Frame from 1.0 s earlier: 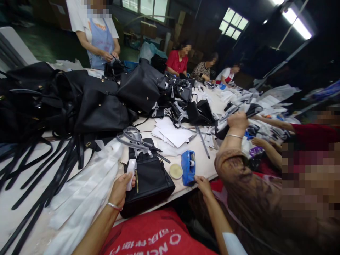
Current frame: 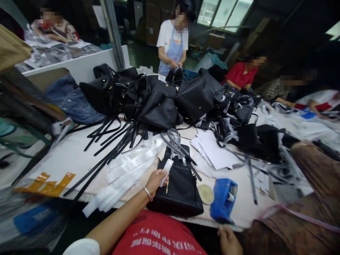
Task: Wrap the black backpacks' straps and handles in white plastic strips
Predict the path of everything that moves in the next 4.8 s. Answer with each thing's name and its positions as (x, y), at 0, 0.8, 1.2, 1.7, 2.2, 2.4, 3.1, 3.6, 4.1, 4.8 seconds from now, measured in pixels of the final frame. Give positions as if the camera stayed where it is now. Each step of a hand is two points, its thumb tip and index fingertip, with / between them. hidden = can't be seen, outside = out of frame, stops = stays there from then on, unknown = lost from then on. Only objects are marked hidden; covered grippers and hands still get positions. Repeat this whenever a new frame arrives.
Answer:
black backpack: (178, 186) (178, 186) (178, 186) (178, 186) (176, 184) (178, 186) (180, 183) (184, 179) (187, 179) (188, 181)
translucent white plastic sheet: hidden hidden hidden hidden hidden hidden hidden (210, 161) (213, 156) (213, 176)
left hand: (169, 171)/(169, 176) (168, 176)/(168, 177) (165, 167)/(166, 173) (165, 166)/(168, 173) (168, 172)/(164, 177) (168, 173)/(165, 176) (199, 176)/(197, 177) (201, 173)/(201, 177) (204, 172)/(203, 172) (204, 172)/(204, 173)
right hand: (221, 224)/(220, 229) (171, 174)/(170, 163) unknown

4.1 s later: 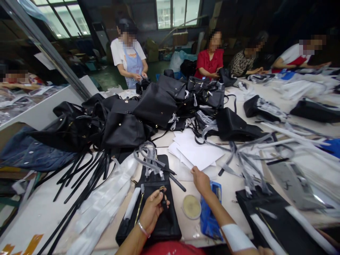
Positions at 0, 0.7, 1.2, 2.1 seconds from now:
translucent white plastic sheet: (186, 161) (176, 193) (168, 196) (166, 196)
left hand: (163, 193)/(166, 191) (162, 194)/(164, 193) (167, 193)/(166, 188) (171, 196)/(166, 179)
right hand: (193, 172)/(193, 172) (180, 190)/(177, 186) (173, 195)/(171, 190) (174, 188)/(173, 189)

